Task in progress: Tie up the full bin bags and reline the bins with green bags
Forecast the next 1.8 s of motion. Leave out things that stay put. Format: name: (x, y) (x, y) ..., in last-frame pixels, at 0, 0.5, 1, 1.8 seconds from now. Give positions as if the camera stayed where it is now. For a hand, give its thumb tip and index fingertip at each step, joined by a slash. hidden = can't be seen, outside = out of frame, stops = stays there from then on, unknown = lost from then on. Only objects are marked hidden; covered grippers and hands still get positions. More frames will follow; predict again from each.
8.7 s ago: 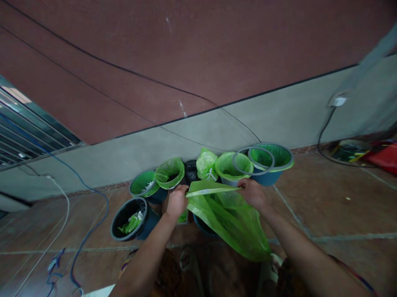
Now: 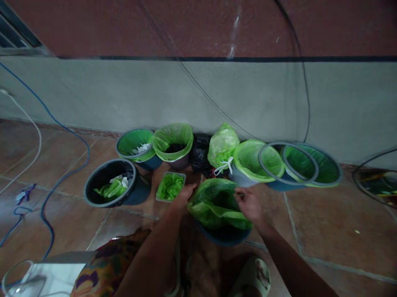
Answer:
right hand: (228, 196)/(229, 191) (198, 195)/(200, 195) (208, 199)/(206, 196) (233, 217)/(229, 217)

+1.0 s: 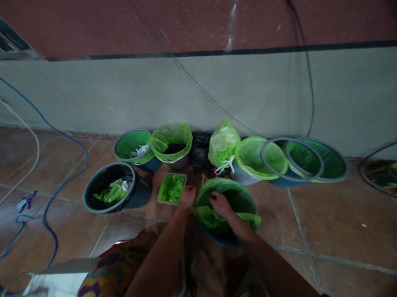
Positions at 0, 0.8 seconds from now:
left hand: (192, 190)/(195, 188) (205, 213)/(207, 206)
right hand: (210, 200)/(209, 196) (238, 217)/(234, 217)

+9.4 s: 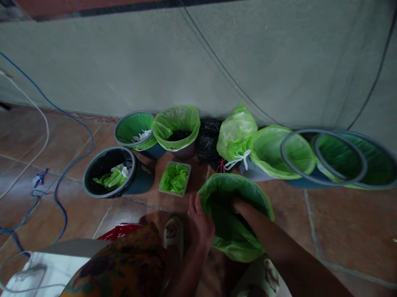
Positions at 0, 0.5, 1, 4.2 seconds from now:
green bin bag: (236, 217) (236, 216) (238, 218) (232, 209)
left hand: (206, 214)/(199, 194) (211, 216)/(208, 194) (212, 184)/(208, 172) (252, 222)/(249, 217)

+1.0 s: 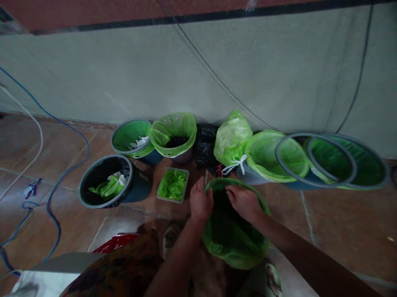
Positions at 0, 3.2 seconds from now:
green bin bag: (236, 224) (230, 215)
left hand: (209, 190)/(205, 178) (250, 228)/(247, 223)
right hand: (228, 193)/(225, 191) (269, 245)/(261, 247)

